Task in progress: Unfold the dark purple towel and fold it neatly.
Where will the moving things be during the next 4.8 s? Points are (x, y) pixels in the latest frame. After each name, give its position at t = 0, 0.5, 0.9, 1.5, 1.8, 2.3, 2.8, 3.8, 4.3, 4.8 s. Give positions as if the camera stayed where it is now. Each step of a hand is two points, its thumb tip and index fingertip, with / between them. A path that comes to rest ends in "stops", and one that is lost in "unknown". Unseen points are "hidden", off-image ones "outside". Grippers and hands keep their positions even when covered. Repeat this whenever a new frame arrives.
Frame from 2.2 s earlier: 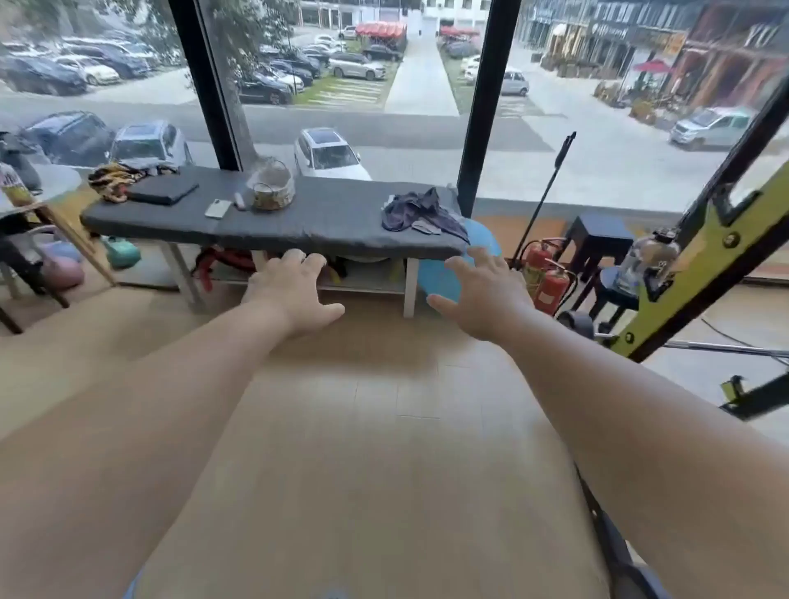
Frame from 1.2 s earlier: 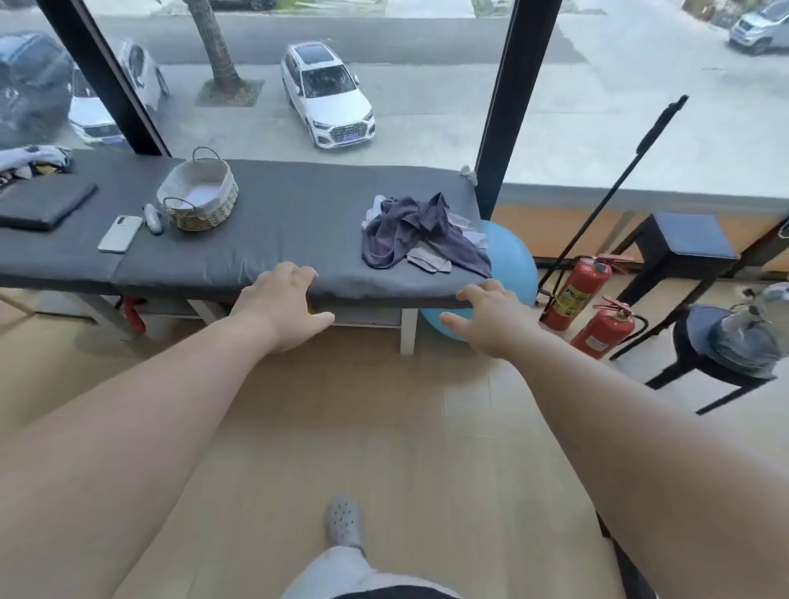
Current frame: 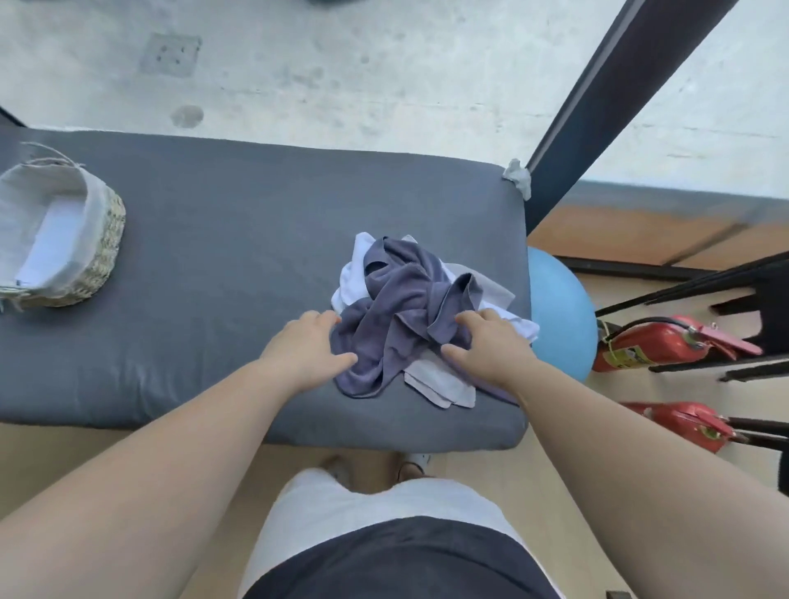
dark purple towel: (392, 331) (402, 324) (409, 325) (464, 316) (479, 337) (371, 355) (241, 433) (269, 335) (256, 331) (269, 320)
pile of white, gray and purple towels: (438, 294) (438, 294) (438, 294) (438, 294) (438, 294) (438, 294) (438, 294) (438, 294) (458, 307) (473, 306)
left hand: (355, 355)/(338, 319) (397, 364)/(377, 357) (387, 350)/(391, 357) (469, 307)/(449, 257) (484, 349)/(457, 339) (281, 388)/(271, 384) (140, 435)/(124, 440) (236, 265)/(231, 239) (314, 354)/(307, 316) (353, 340)/(341, 291)
right hand: (445, 348)/(457, 326) (448, 336)/(443, 322) (454, 316)/(452, 317) (508, 260)/(512, 270) (537, 253)/(533, 271) (441, 300)/(431, 306) (299, 379)/(297, 388) (316, 268)/(328, 251) (355, 318)/(369, 292) (374, 338)/(399, 305)

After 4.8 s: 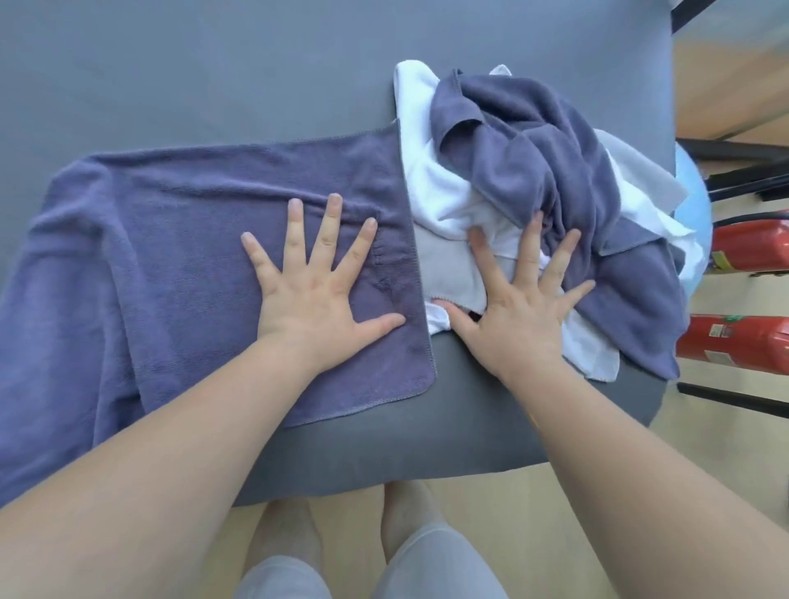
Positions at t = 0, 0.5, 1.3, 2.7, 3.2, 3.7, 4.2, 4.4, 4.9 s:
dark purple towel: (222, 284) (227, 292) (267, 336) (322, 342) (305, 348) (320, 346) (289, 355) (289, 347) (258, 347)
pile of white, gray and purple towels: (549, 216) (533, 75) (503, 81) stops
left hand: (407, 311)/(367, 213) (416, 335)/(390, 229) (478, 384)/(452, 281) (147, 361)/(118, 359) (140, 375)/(127, 363) (155, 367)/(147, 360) outside outside outside
right hand: (438, 299)/(479, 231) (450, 134)/(477, 64) (500, 243)/(490, 214) (213, 333)/(241, 257) (207, 337)/(263, 251) (201, 348)/(260, 252) (199, 351)/(257, 251) (196, 351)/(256, 251) (66, 305)/(99, 241)

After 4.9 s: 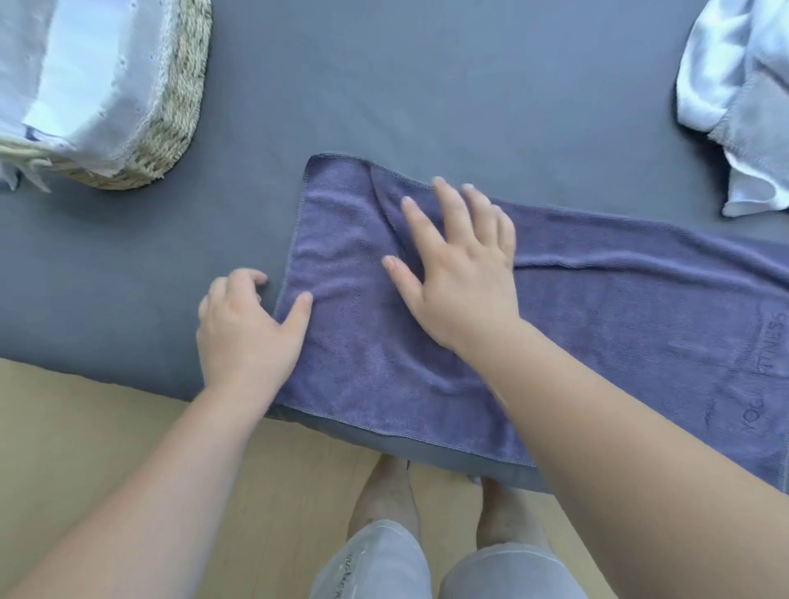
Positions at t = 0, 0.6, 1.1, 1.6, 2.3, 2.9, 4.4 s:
dark purple towel: (524, 333) (470, 314) (504, 321) (600, 340) (675, 345) (644, 347) (684, 349)
left hand: (307, 295)/(264, 282) (280, 339)/(266, 348) (318, 368)/(306, 362) (608, 447)/(600, 453) (720, 474)/(737, 475) (740, 472)/(738, 466) (671, 415)/(646, 307)
right hand: (391, 256)/(413, 207) (290, 213)/(298, 167) (338, 184)/(351, 160) (656, 254)/(661, 179) (765, 299)/outside (772, 333)/(788, 268) (716, 405)/(775, 353)

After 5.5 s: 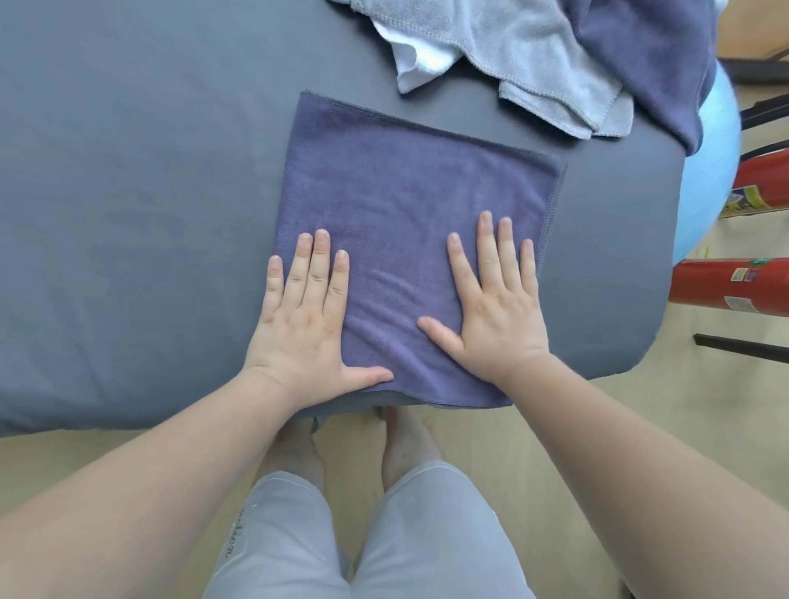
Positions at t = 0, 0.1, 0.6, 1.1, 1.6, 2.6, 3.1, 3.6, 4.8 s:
dark purple towel: (409, 257) (409, 260) (410, 256) (412, 262) (388, 248) (391, 292) (392, 291) (394, 292) (348, 209)
left hand: (394, 370)/(332, 249) (389, 386)/(333, 265) (359, 201)/(332, 123) (323, 120)/(318, 106) (262, 153)/(273, 147) (300, 348)/(276, 353) (356, 298)/(317, 226) (277, 245)/(256, 241) (247, 269)/(265, 262)
right hand: (424, 315)/(457, 237) (424, 333)/(453, 255) (432, 198)/(448, 136) (497, 124)/(480, 120) (501, 178)/(498, 171) (472, 356)/(480, 353) (363, 282)/(390, 212) (379, 297)/(388, 227) (439, 259)/(415, 247)

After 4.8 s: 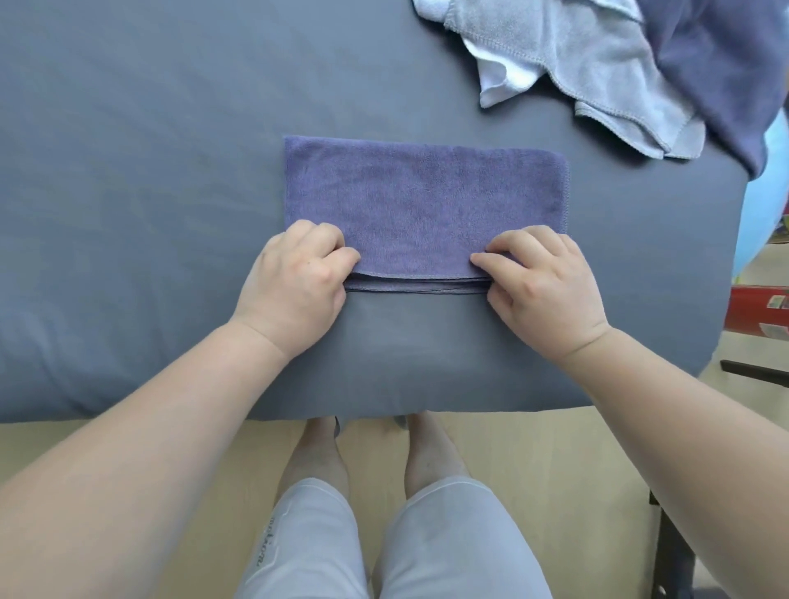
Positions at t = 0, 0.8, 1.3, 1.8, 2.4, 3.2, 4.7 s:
dark purple towel: (424, 216) (426, 225) (423, 227) (423, 224) (426, 224) (515, 216) (502, 219)
left hand: (323, 269)/(338, 263) (352, 277)/(338, 269) (384, 241)/(353, 167) (337, 228)/(307, 174) (323, 205)/(301, 206) (534, 180)/(545, 151) (525, 250)/(489, 159)
right hand: (507, 269)/(484, 256) (477, 278)/(488, 267) (431, 227)/(460, 159) (377, 231)/(422, 160) (391, 229)/(444, 165) (574, 166)/(544, 194) (489, 230)/(514, 164)

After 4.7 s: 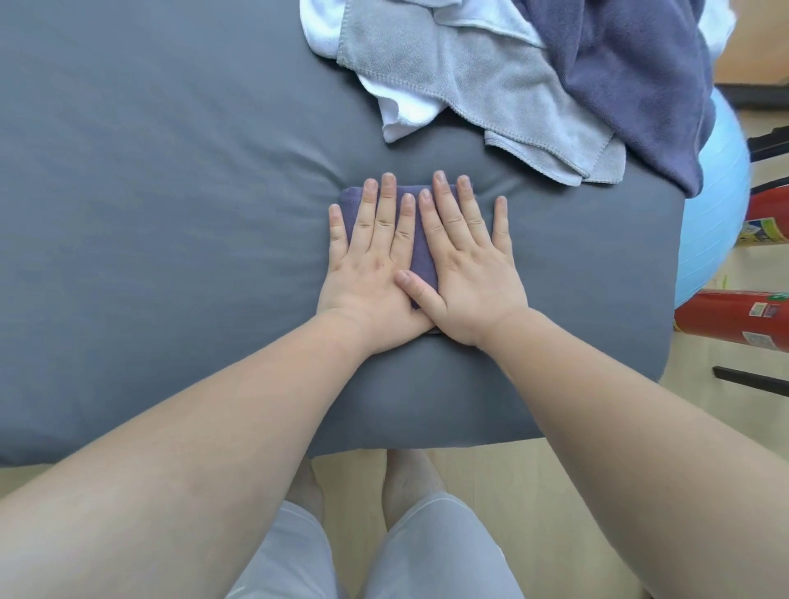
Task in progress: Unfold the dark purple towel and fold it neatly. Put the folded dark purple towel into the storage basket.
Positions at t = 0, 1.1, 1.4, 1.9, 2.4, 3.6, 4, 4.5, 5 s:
dark purple towel: (417, 253) (349, 321) (347, 301) (351, 273) (339, 281) (348, 277) (341, 313) outside outside
left hand: (441, 284)/(400, 193) (325, 317)/(307, 240) (317, 259)/(306, 237) (311, 266)/(317, 223) (353, 346)/(326, 272) (342, 262)/(323, 200) (310, 331)/(292, 309) outside outside
right hand: (399, 267)/(429, 195) (364, 322)/(358, 229) (367, 291)/(381, 248) (395, 262)/(395, 244) (332, 320)/(371, 230) (354, 284)/(369, 222) (377, 322)/(386, 293) (95, 324)/(51, 166) outside

